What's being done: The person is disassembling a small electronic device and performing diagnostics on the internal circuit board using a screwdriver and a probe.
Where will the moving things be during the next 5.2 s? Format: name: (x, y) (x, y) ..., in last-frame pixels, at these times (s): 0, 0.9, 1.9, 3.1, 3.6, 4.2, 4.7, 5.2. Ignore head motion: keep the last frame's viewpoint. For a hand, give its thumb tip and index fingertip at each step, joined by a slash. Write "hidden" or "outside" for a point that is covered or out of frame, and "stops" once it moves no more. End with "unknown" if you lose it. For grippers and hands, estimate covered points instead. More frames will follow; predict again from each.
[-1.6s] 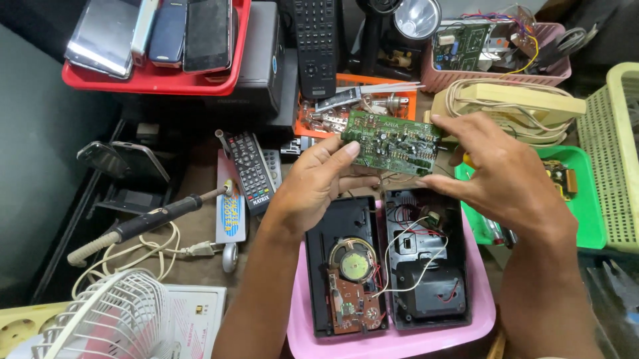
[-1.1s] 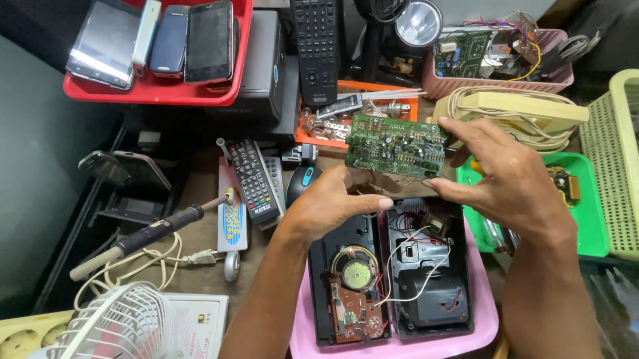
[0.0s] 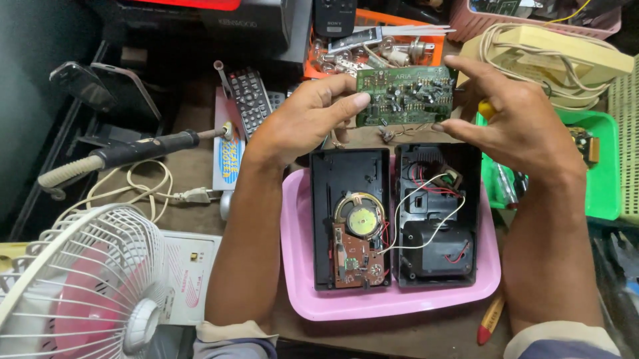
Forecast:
yellow-handled screwdriver: (486, 110) (548, 81) (463, 168) (444, 143) (446, 141) (447, 141) (450, 140) (494, 131)
right hand: (446, 129)/(445, 58) (486, 88)/(525, 17) (482, 178)/(525, 150) (443, 197)/(449, 146) (442, 194)/(448, 142) (443, 194)/(449, 142) (444, 193)/(449, 140) (483, 181)/(519, 135)

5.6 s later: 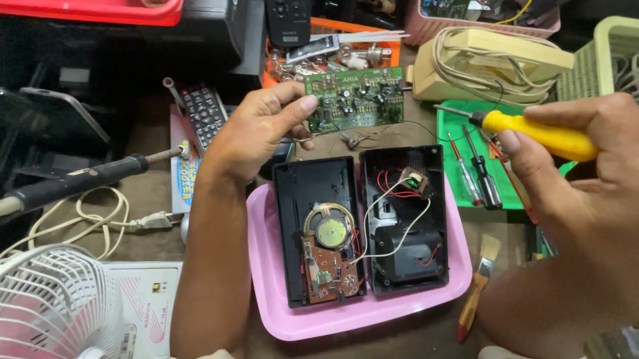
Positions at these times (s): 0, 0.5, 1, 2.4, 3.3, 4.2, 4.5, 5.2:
yellow-handled screwdriver: (517, 127) (476, 171) (460, 189) (453, 200) (453, 200) hidden hidden hidden
clear tester screwdriver with red shaft: (464, 171) (464, 171) (464, 171) (490, 189) (424, 190) (353, 189) (340, 174) (336, 172)
left hand: (316, 101)/(302, 120) (319, 102)/(308, 123) (319, 102)/(306, 123) (320, 101)/(310, 119) (317, 105)/(329, 102) (320, 108)/(305, 129) (323, 109)/(313, 126) (324, 108)/(311, 128)
right hand: (511, 130)/(538, 110) (467, 175)/(491, 170) (470, 191)/(468, 177) (505, 176)/(482, 181) (419, 188)/(443, 178) (384, 212)/(389, 188) (376, 197)/(381, 178) (375, 195)/(381, 177)

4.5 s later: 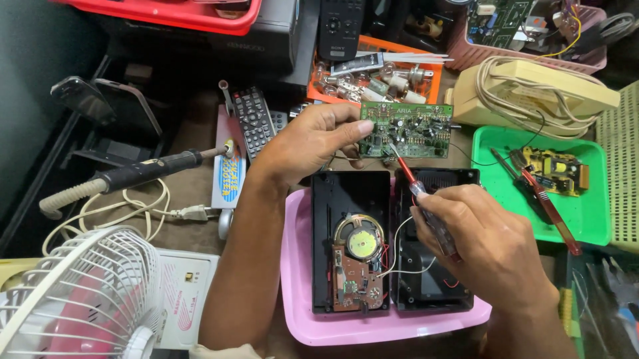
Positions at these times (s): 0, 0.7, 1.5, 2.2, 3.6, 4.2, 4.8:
clear tester screwdriver with red shaft: (421, 196) (422, 196) (424, 196) (424, 195) (429, 193) (428, 183) (427, 182)
left hand: (372, 126)/(359, 142) (374, 126)/(358, 143) (374, 128)/(360, 144) (375, 128)/(360, 144) (375, 130)/(372, 144) (377, 135)/(381, 144) (379, 136)/(377, 148)
right hand: (415, 215)/(424, 198) (414, 214)/(425, 198) (415, 215)/(427, 199) (416, 214)/(427, 196) (419, 214)/(431, 195) (416, 202)/(427, 179) (413, 200)/(424, 177)

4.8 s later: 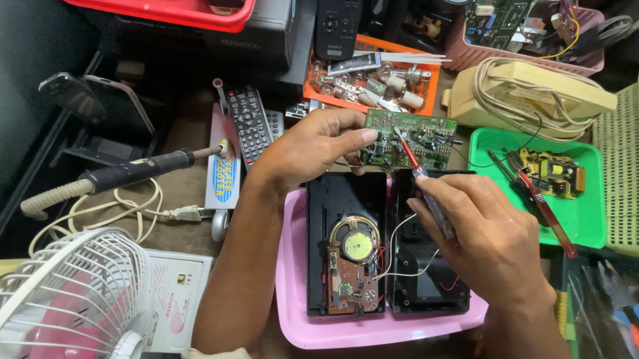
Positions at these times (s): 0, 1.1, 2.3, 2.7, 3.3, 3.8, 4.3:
green circuit board with brown underside: (408, 140) (410, 140) (408, 139) (408, 137) (430, 136) (451, 109) (421, 123)
clear tester screwdriver with red shaft: (424, 182) (425, 181) (456, 164) (490, 118) (504, 132) (507, 129) (475, 124)
left hand: (377, 136)/(374, 147) (377, 136)/(374, 149) (376, 133)/(371, 147) (372, 131)/(376, 140) (391, 186)/(404, 128) (401, 146)/(393, 106) (387, 126)/(388, 108)
right hand: (410, 201)/(422, 177) (411, 201)/(423, 175) (435, 188)/(448, 166) (429, 189)/(464, 123) (440, 186)/(483, 122) (459, 154)/(481, 118) (449, 148)/(458, 121)

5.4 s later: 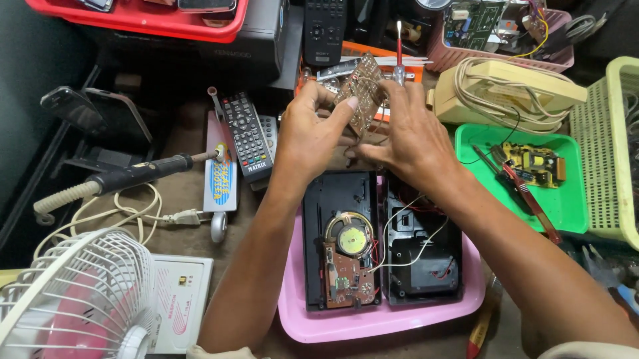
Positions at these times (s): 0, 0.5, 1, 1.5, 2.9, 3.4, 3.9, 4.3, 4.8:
green circuit board with brown underside: (360, 94) (362, 92) (358, 82) (366, 87) (356, 78) (364, 91) (375, 135) (380, 141) (377, 140)
clear tester screwdriver with red shaft: (399, 73) (397, 71) (395, 67) (399, 67) (387, 69) (419, 56) (430, 57) (419, 65) (405, 71)
left hand: (354, 99)/(341, 110) (363, 101)/(347, 106) (356, 98)/(341, 103) (369, 107)/(350, 112) (366, 100)/(345, 84) (357, 115)/(349, 96) (369, 136)/(371, 115) (374, 138)/(382, 121) (370, 135)/(377, 118)
right hand: (361, 152)/(381, 85) (381, 127)/(381, 82) (355, 166)/(375, 76) (383, 114)/(382, 74) (365, 139)/(367, 80) (415, 94)/(404, 76) (423, 83)/(422, 76) (408, 90)/(404, 80) (401, 97)/(401, 90)

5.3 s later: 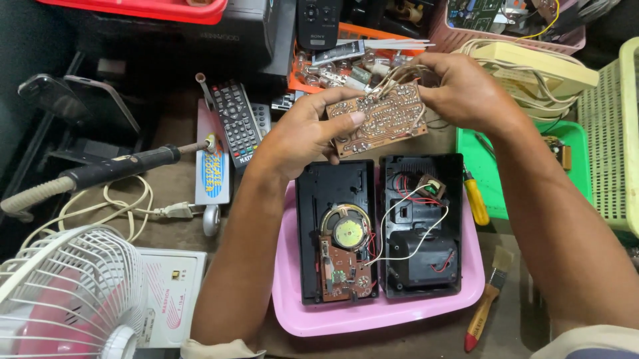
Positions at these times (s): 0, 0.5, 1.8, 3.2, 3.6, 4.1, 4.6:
green circuit board with brown underside: (377, 120) (379, 123) (383, 101) (378, 94) (385, 100) stops
clear tester screwdriver with red shaft: hidden hidden (494, 87) (411, 159) (421, 130) stops
left hand: (363, 118)/(368, 96) (366, 122)/(371, 100) (354, 102)/(357, 79) (348, 97)/(352, 73) (356, 102)/(359, 77) stops
right hand: (408, 92)/(390, 77) (423, 80)/(407, 83) (503, 103)/(521, 67) (424, 174)/(414, 154) (429, 149)/(431, 128) stops

